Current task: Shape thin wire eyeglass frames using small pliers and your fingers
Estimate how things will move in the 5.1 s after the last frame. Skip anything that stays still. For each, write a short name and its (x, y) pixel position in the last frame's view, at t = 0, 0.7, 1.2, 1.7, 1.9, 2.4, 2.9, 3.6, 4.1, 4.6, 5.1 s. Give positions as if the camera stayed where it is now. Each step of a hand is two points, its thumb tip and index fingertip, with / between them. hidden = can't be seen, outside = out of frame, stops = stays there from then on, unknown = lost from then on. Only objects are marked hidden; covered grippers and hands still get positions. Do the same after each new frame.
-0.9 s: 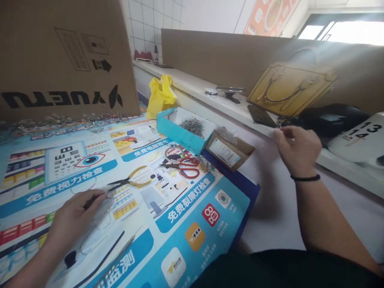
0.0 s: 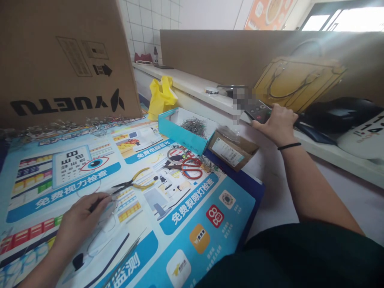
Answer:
yellow-handled pliers: (132, 184) (132, 184) (132, 184) (132, 184) (132, 184) (133, 181) (133, 191) (133, 200) (134, 190) (129, 188) (126, 189)
thin wire eyeglass frame: (106, 223) (108, 221) (107, 221) (105, 218) (106, 216) stops
left hand: (108, 199)/(108, 198) (108, 199)/(109, 198) (108, 198)/(109, 198) (108, 197)/(111, 200) (107, 196)/(110, 200) (100, 197)/(102, 201) (97, 197)/(96, 208) (98, 197)/(97, 208) (98, 197)/(100, 198) (98, 197)/(101, 198) (95, 196)/(99, 198)
right hand: (253, 122)/(272, 109) (252, 123)/(278, 100) (252, 120)/(277, 101) (184, 157)/(183, 145) (143, 186)/(137, 174) (137, 182)/(140, 176) (135, 191)/(144, 195) (132, 203)/(139, 205) (133, 192)/(138, 190) (128, 190)/(132, 188) (126, 191)/(132, 189)

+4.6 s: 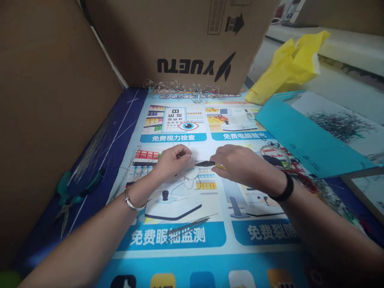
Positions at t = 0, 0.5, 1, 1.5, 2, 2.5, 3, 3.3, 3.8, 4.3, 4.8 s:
yellow-handled pliers: (215, 164) (213, 163) (212, 163) (212, 167) (214, 165) (213, 164) (212, 165) (213, 164) (210, 158) (210, 148) (212, 156)
thin wire eyeglass frame: (188, 174) (190, 174) (187, 172) (187, 171) (189, 170) (188, 170) (187, 170) (189, 170) (191, 167) (191, 159) (186, 158)
left hand: (189, 156)/(190, 158) (188, 154)/(189, 157) (187, 150)/(187, 156) (182, 150)/(184, 154) (186, 149)/(187, 154) (187, 148)/(189, 153) (186, 147)/(186, 149) (186, 147)/(184, 149) (187, 146)/(185, 150) (186, 148)/(181, 150) (176, 143)/(172, 146)
right hand: (215, 166)/(216, 165) (213, 166)/(217, 167) (212, 167)/(210, 163) (211, 170)/(209, 169) (215, 167)/(214, 168) (214, 166)/(211, 167) (214, 168)/(210, 170) (216, 166)/(213, 169) (215, 158)/(214, 163) (212, 150)/(211, 153) (213, 157)/(213, 162)

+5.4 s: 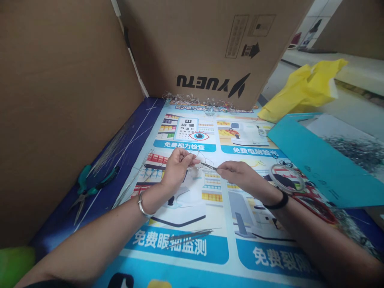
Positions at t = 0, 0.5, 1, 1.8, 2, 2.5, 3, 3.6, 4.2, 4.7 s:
yellow-handled pliers: (217, 170) (220, 170) (222, 178) (205, 162) (210, 159) (207, 160) (207, 159) (208, 162) (221, 168) (236, 176)
thin wire eyeglass frame: (200, 168) (197, 167) (196, 169) (194, 168) (197, 168) (197, 170) (198, 172) (198, 173) (194, 178) (194, 179)
left hand: (193, 154)/(188, 156) (190, 153)/(189, 157) (189, 153)/(188, 156) (190, 153)/(190, 159) (192, 154)/(191, 159) (195, 155)/(194, 161) (195, 154)/(195, 159) (197, 157)/(193, 159) (199, 163)/(195, 165) unknown
right hand: (219, 171)/(219, 176) (222, 172)/(221, 176) (225, 179)/(225, 183) (202, 168)/(203, 165) (205, 163)/(206, 161) (205, 165)/(204, 165) (204, 165)/(204, 164) (204, 166)/(204, 166) (216, 175)/(219, 167) (259, 198)/(260, 192)

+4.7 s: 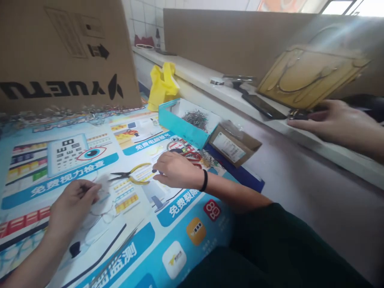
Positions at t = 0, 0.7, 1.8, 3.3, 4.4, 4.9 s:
yellow-handled pliers: (131, 174) (128, 176) (110, 180) (125, 175) (126, 179) (125, 181)
right hand: (152, 179)/(156, 173) (134, 185)/(133, 166) (112, 191)/(114, 189) (124, 181)/(124, 177) (128, 184)/(128, 181) (127, 185)/(129, 187)

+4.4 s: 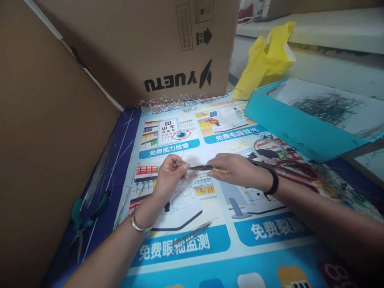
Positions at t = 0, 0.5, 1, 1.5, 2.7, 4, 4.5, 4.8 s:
left hand: (189, 165)/(182, 164) (189, 166)/(183, 166) (190, 165)/(183, 165) (189, 164)/(182, 164) (188, 163)/(187, 164) (190, 167)/(188, 165) (190, 166)/(189, 164) (189, 167)/(190, 167)

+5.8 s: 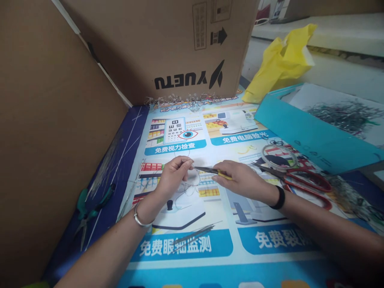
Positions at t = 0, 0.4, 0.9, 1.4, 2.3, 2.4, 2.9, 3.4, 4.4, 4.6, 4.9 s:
left hand: (191, 162)/(193, 162) (192, 163)/(194, 163) (192, 162)/(194, 163) (195, 165)/(195, 170) (195, 164)/(194, 166) stops

